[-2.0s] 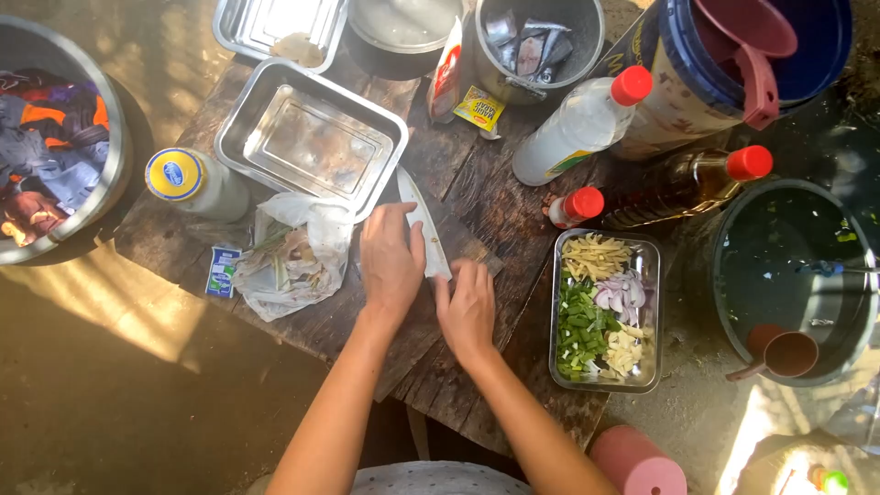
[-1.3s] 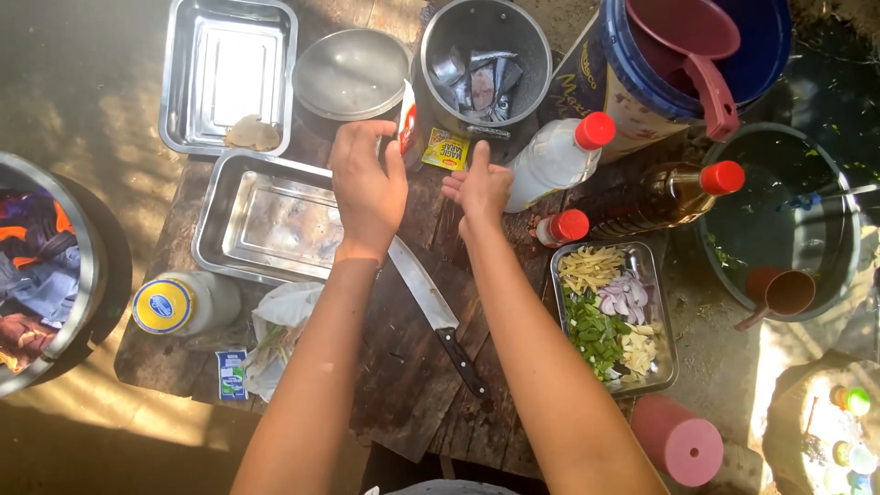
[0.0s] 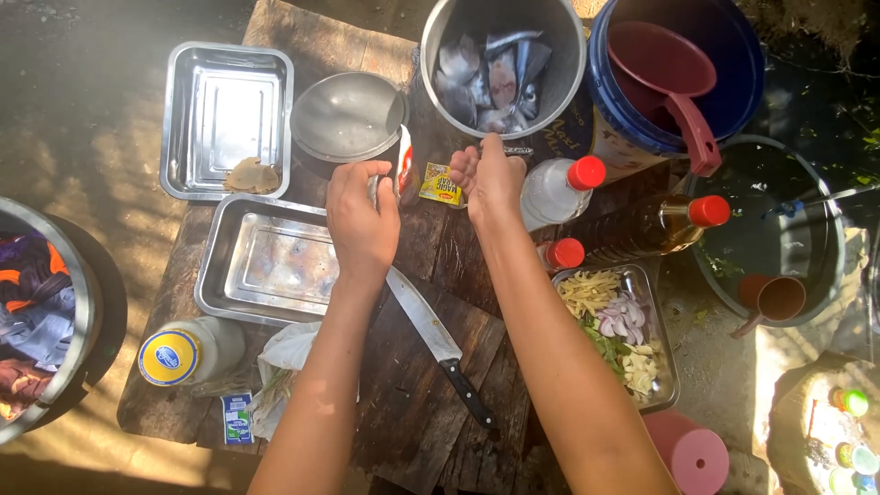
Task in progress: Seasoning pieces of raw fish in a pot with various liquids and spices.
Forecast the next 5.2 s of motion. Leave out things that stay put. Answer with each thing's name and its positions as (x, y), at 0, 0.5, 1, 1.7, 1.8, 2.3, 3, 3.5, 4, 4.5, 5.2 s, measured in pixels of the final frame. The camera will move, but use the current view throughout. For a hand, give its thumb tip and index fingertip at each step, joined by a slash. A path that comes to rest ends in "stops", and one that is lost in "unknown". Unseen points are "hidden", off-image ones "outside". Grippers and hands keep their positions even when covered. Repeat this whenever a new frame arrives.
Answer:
metal pot of fish pieces: (502, 65) (473, 192) (522, 405) (556, 476) (556, 467) (558, 448) (556, 450) (557, 486) stops
left hand: (386, 182)/(383, 166) (348, 204)/(360, 190) (435, 402)/(391, 377) (470, 443)/(461, 440) (472, 436)/(462, 436) (474, 434)/(469, 429) (483, 442)/(461, 422) (516, 459)/(512, 448) (525, 440)/(525, 430) (527, 388)/(532, 374) (611, 347)/(626, 328)
right hand: (488, 139)/(471, 152) (475, 279)/(457, 295) (547, 430)/(537, 443) (602, 462)/(603, 482) (602, 455)/(603, 474) (604, 432)/(602, 447) (602, 410)/(603, 399) (608, 413)/(634, 393) (580, 443)/(585, 434) (555, 401)/(568, 381) (656, 370)/(696, 353)

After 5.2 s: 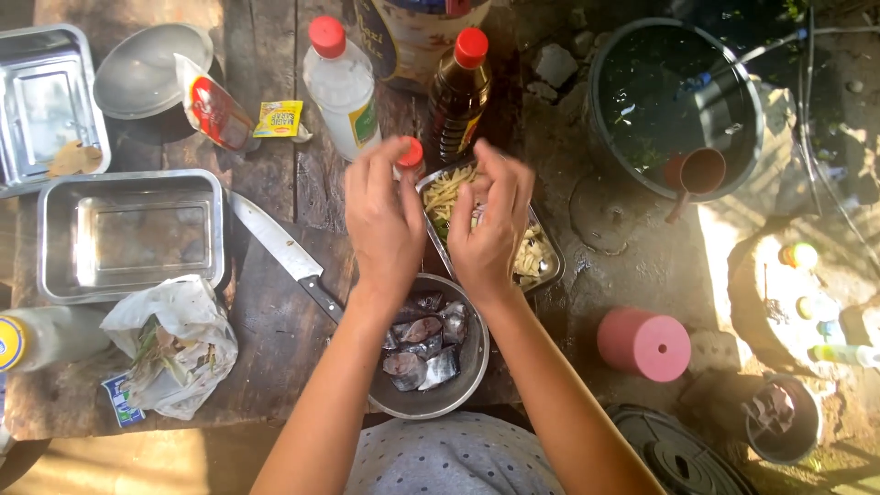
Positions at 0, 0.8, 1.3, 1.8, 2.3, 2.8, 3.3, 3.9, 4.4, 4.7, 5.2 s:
dark soy sauce bottle with yellow label: (458, 104) (453, 107) (432, 124) (458, 133) (476, 171) (528, 285) (526, 383) (479, 333) (509, 310) (511, 309) (517, 309)
red soy sauce bottle cap: (470, 45) (469, 54) (420, 74) (459, 78) (436, 104) (465, 250) (438, 277) (410, 306) (423, 318) (403, 322) (370, 315)
left hand: (406, 173)/(401, 142) (414, 123)/(408, 69) (446, 92)/(410, 65) (478, 89)/(451, 53) (479, 114)/(451, 79) (483, 169)/(503, 156) (480, 243)/(491, 244) (412, 332)/(405, 264) (442, 332)/(416, 302) (425, 325)/(395, 319) (347, 323)/(332, 315)
right hand: (467, 185)/(481, 143) (448, 73)/(479, 37) (464, 118)/(443, 70) (437, 151)/(487, 95) (453, 203)/(515, 122) (506, 310)/(536, 220) (502, 408)/(517, 317) (479, 378)/(511, 298) (492, 328)/(521, 272) (501, 322)/(517, 276) (516, 327)/(505, 283)

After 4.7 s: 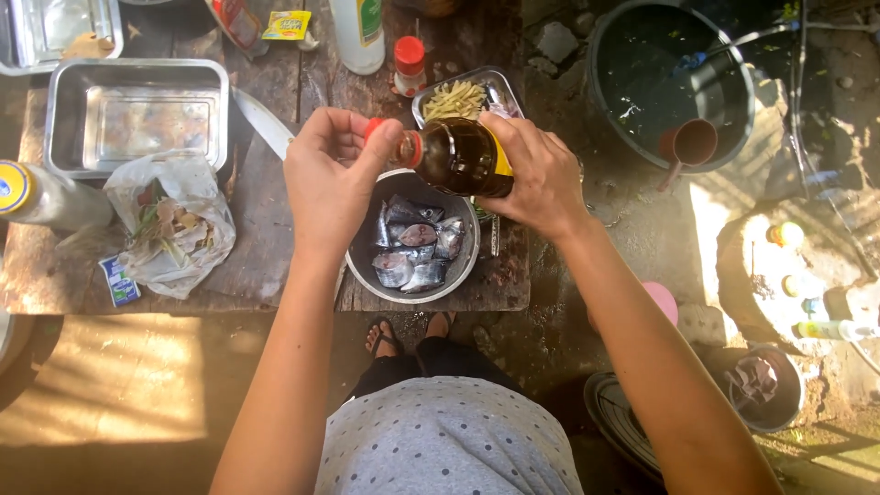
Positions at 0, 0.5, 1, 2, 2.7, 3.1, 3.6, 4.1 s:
dark soy sauce bottle with yellow label: (481, 161) (490, 175) (492, 179) (489, 183) (513, 181) (519, 175) (520, 180) (518, 185)
red soy sauce bottle cap: (377, 131) (350, 146) (329, 159) hidden (353, 165) stops
left hand: (394, 125)/(371, 132) (329, 149)/(317, 155) (342, 157)/(330, 164) (355, 163)/(343, 169) (362, 162)/(349, 167) (367, 162)/(354, 166) stops
right hand: (475, 193)/(486, 114) (490, 210)/(477, 138) (487, 212)/(471, 147) (496, 215)/(462, 159) (512, 220)/(492, 158) (518, 208)/(500, 151) (517, 210)/(497, 160) (521, 217)/(493, 167)

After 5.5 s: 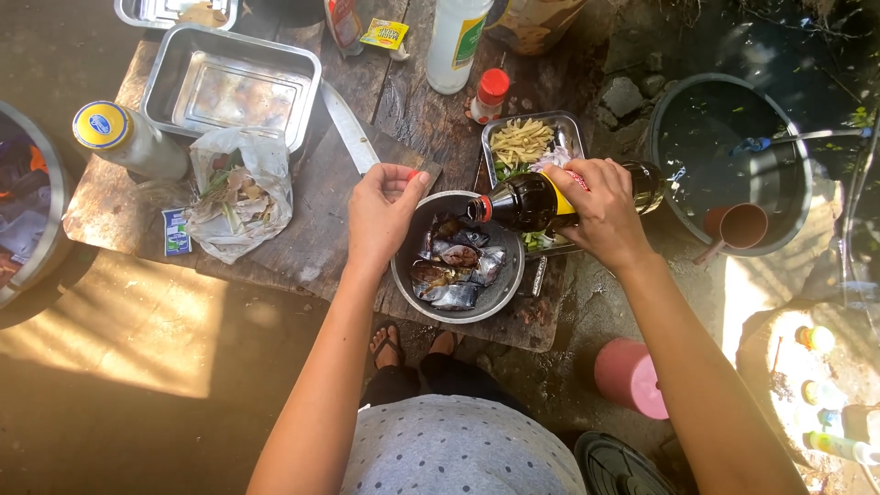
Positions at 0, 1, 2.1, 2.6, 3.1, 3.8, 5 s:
dark soy sauce bottle with yellow label: (561, 197) (562, 226) (557, 231) (562, 223) (558, 227) (556, 211) (549, 190)
red soy sauce bottle cap: (414, 175) (417, 175) (415, 176) (417, 176) (417, 177) hidden (483, 165)
left hand: (423, 176)/(410, 177) (429, 177)/(413, 178) (427, 178)/(413, 178) (429, 179)/(413, 180) (429, 179)/(415, 180) (430, 182)/(416, 184) (485, 188)/(489, 173)
right hand: (559, 229)/(547, 170) (561, 258)/(540, 203) (560, 254)/(536, 211) (564, 250)/(539, 204) (558, 252)/(535, 210) (558, 236)/(540, 183) (527, 218)/(558, 149)

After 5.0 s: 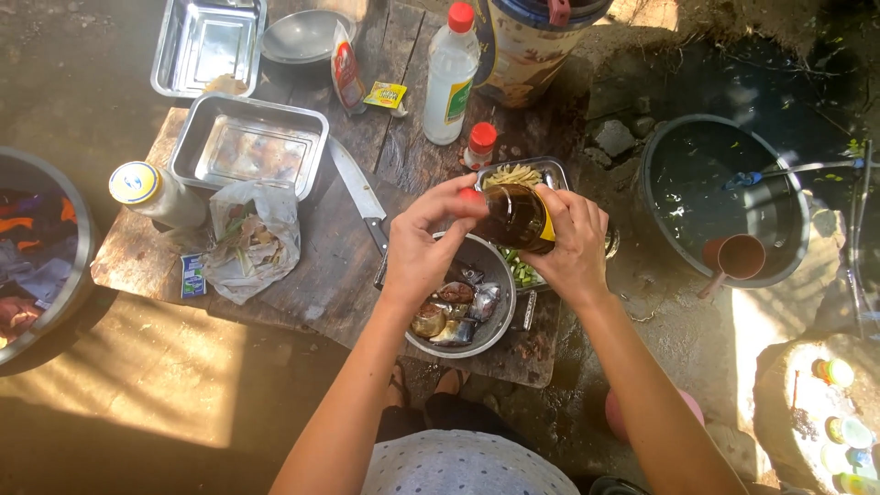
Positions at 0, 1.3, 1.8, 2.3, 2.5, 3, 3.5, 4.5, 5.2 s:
dark soy sauce bottle with yellow label: (536, 223) (506, 215) (468, 168) (320, 80) (335, 87) (360, 88) (369, 86) (401, 96) (401, 96)
red soy sauce bottle cap: (470, 201) (438, 166) (405, 99) outside (292, 22) (350, 35) (363, 35) (397, 52) (397, 52)
clear vinegar bottle with green label: (450, 83) (450, 83) (450, 83) (450, 83) (450, 83) (450, 83) (424, 90) (425, 54) (421, 180)
red vinegar bottle cap: (461, 16) (461, 16) (461, 16) (461, 16) (461, 16) (461, 16) (431, 36) outside (468, 100)
left hand: (472, 221)/(476, 208) (459, 136)/(470, 127) (435, 99)/(427, 91) (315, 6)/outside (338, 40)/(310, 17) (386, 59)/(371, 45) (399, 62)/(381, 54) (441, 133)/(396, 77) (436, 216)/(386, 167)
right hand: (518, 249)/(541, 185) (506, 266)/(522, 177) (447, 227)/(470, 136) (403, 83)/(405, 27) (418, 103)/(404, 53) (441, 94)/(440, 52) (442, 83)/(453, 43) (428, 33)/(453, 36) (422, 114)/(471, 119)

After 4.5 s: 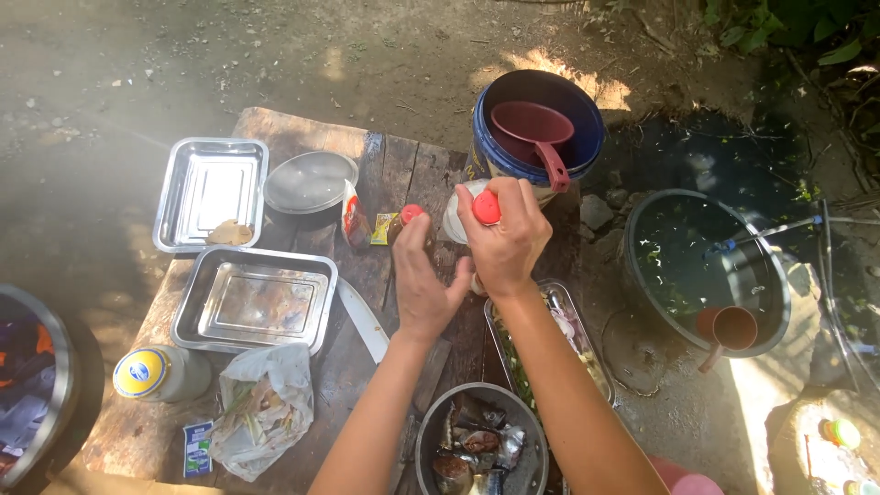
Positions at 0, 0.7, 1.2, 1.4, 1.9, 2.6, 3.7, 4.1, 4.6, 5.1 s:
clear vinegar bottle with green label: (467, 227) (480, 372) (472, 381) (477, 372) (465, 330) (527, 336) (570, 348) (570, 345) stops
red vinegar bottle cap: (487, 206) (564, 368) outside (609, 450) (580, 387) (552, 327) (609, 324) (606, 322) (606, 321) hidden
left hand: (467, 263)/(420, 217) (475, 361)/(425, 327) (488, 389)/(432, 342) (493, 380)/(437, 333) (519, 344)/(448, 298) (551, 373)/(519, 309) (430, 359)/(433, 333) (432, 358)/(432, 335) (436, 358)/(436, 336) (439, 355)/(438, 334)
right hand: (459, 189)/(487, 193) (484, 318)/(530, 307) (563, 426)/(536, 415) (526, 382)/(541, 343) (516, 359)/(508, 311) (523, 352)/(544, 295) (573, 353)/(565, 321) (576, 347)/(564, 323) (574, 344)/(561, 322) (580, 344)/(568, 318)

